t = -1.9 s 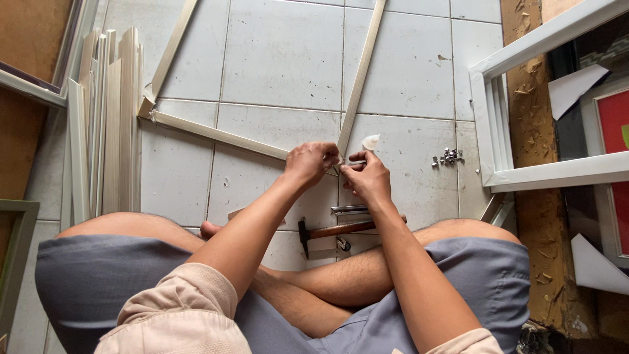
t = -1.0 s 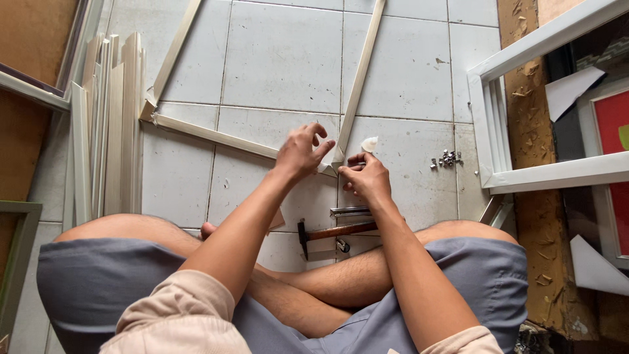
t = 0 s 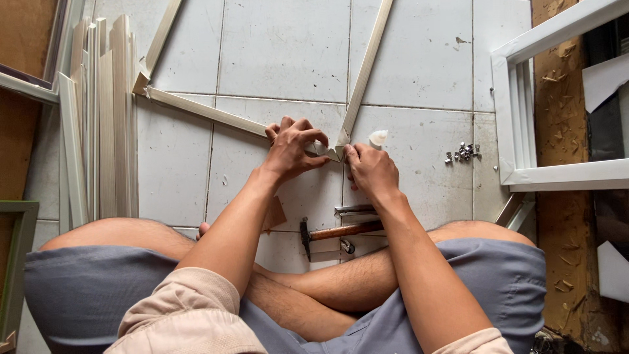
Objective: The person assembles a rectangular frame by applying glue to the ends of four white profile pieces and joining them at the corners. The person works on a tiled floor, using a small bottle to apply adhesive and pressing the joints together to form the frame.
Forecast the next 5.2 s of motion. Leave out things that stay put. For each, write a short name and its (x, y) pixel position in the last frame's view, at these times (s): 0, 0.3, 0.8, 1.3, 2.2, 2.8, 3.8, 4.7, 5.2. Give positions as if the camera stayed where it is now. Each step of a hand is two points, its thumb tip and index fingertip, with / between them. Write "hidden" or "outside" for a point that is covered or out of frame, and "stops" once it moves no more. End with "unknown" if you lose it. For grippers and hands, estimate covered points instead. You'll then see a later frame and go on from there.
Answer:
left hand: (327, 160)/(327, 145) (332, 159)/(334, 142) (333, 161)/(333, 143) (331, 161)/(332, 144) (330, 166)/(346, 152) stops
right hand: (350, 145)/(350, 166) (344, 148)/(347, 164) (344, 147)/(347, 163) (343, 147)/(346, 164) (342, 158)/(338, 166) (340, 157)/(337, 167) (337, 155)/(337, 168) (334, 155)/(337, 168) (341, 158)/(336, 165)

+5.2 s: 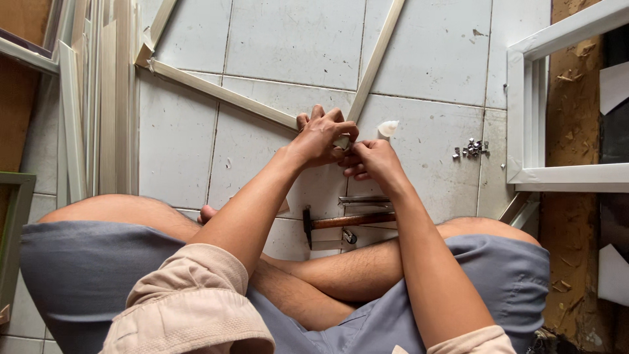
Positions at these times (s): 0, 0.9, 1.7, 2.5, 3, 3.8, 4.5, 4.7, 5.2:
right hand: (350, 148)/(343, 154) (345, 141)/(344, 154) (349, 141)/(344, 156) (349, 142)/(352, 158) (349, 143)/(353, 153) (345, 141)/(345, 159) (342, 142)/(343, 159) (341, 140)/(344, 159) (397, 137)/(421, 115)

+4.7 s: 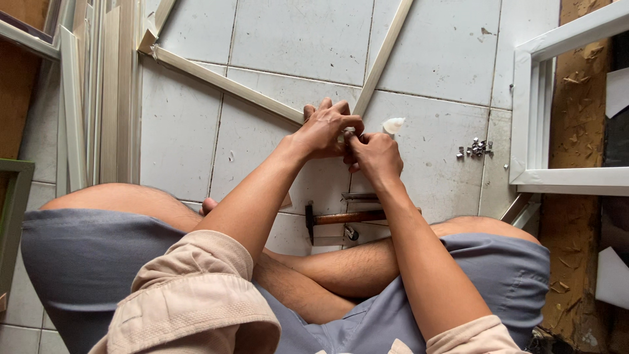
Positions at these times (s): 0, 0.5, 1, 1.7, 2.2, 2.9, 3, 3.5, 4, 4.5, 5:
small white glue bottle: (391, 128) (391, 128) (382, 150) (368, 162) (366, 160) (365, 160) (365, 160) (365, 159) (365, 159) (364, 159) (374, 156)
right hand: (346, 134)/(349, 154) (403, 133)/(427, 112) (373, 153)/(377, 143) (369, 170)/(372, 166) (366, 167)/(371, 166) (365, 165)/(370, 166) (364, 164)/(370, 166) (363, 164)/(370, 168) (364, 163)/(370, 166) (365, 164)/(370, 166) (374, 163)/(378, 164)

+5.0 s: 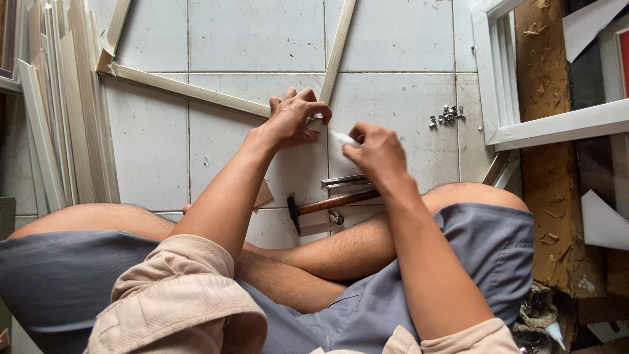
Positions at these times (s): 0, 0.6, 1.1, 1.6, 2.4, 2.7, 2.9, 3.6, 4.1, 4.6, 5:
white rectangular frame: (213, 96) (214, 97) (214, 96) (214, 97) (219, 96) (220, 97) (220, 97) (220, 97) (220, 97) (220, 97) (222, 116)
small white glue bottle: (346, 141) (374, 100) stops
left hand: (311, 135)/(323, 126) (310, 136)/(323, 127) (311, 137)/(323, 124) (311, 137)/(322, 127) (319, 140)/(326, 103) (294, 123)/(289, 135) (293, 150)/(283, 174) (290, 140)/(283, 142) (264, 93)/(271, 98) (288, 108)/(278, 111) (269, 138)/(276, 128)
right hand: (346, 146)/(351, 147) (369, 109)/(386, 91) (320, 133)/(329, 130) (330, 142)/(336, 132) (345, 137)/(348, 131) (357, 126)/(344, 141) (353, 127)/(342, 143) (375, 123)/(356, 138) (361, 113)/(349, 127) (352, 120)/(347, 115) (348, 119)/(346, 112)

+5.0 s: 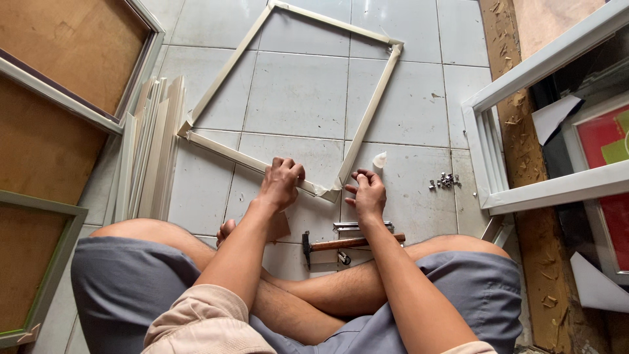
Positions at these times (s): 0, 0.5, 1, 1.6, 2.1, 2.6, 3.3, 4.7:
white rectangular frame: (258, 166) (239, 147) (245, 137) (263, 114) (265, 83) (277, 96) (274, 103) (284, 111)
small white glue bottle: (378, 162) (378, 162) (378, 162) (378, 162) (378, 162) (378, 162) (378, 162) (345, 180)
left hand: (292, 187)/(299, 179) (280, 176)/(291, 171) (276, 156)/(270, 153) (289, 149)/(279, 133) (288, 146)/(279, 114) (290, 144)/(283, 114) (295, 154)/(287, 130) (304, 163)/(293, 138)
right hand: (359, 175)/(358, 171) (352, 146)/(344, 143) (359, 148)/(353, 144) (343, 175)/(349, 167) (316, 197)/(317, 190) (334, 199)/(313, 185) (323, 215)/(307, 195) (336, 183)/(342, 177)

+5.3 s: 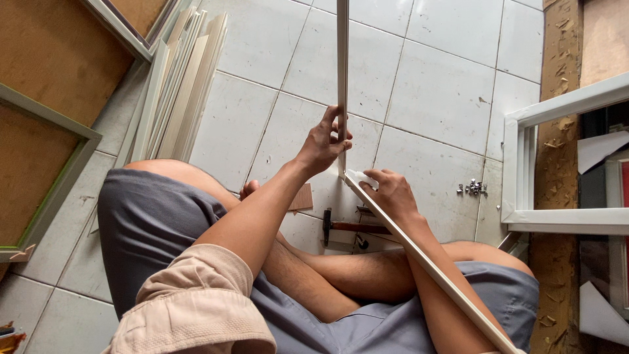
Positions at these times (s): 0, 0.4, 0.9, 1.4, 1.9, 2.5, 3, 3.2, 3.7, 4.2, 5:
white rectangular frame: (342, 90) (342, 92) (343, 93) (343, 94) (343, 95) (342, 93) (342, 92) (342, 92) (346, 90) (317, 90) (316, 93)
small white glue bottle: (361, 178) (361, 179) (361, 179) (361, 179) (360, 179) (399, 157) (400, 168) (396, 170) (396, 170) hidden hidden
left hand: (349, 144)/(346, 116) (349, 144)/(346, 115) (350, 143)/(347, 115) (349, 144)/(347, 115) (350, 144)/(348, 115) (349, 143)/(347, 116) (349, 143)/(346, 116) (348, 144)/(346, 115) (349, 144)/(349, 114) (351, 133)/(337, 109) (360, 138)/(336, 120)
right hand: (366, 182)/(366, 173) (365, 184)/(363, 174) (363, 185)/(360, 173) (362, 183)/(360, 172) (363, 182)/(360, 173) (396, 164)/(401, 154) (400, 177)/(412, 153) (414, 176)/(415, 163) (352, 214)/(364, 185) (394, 159)/(395, 162) (406, 151)/(396, 160)

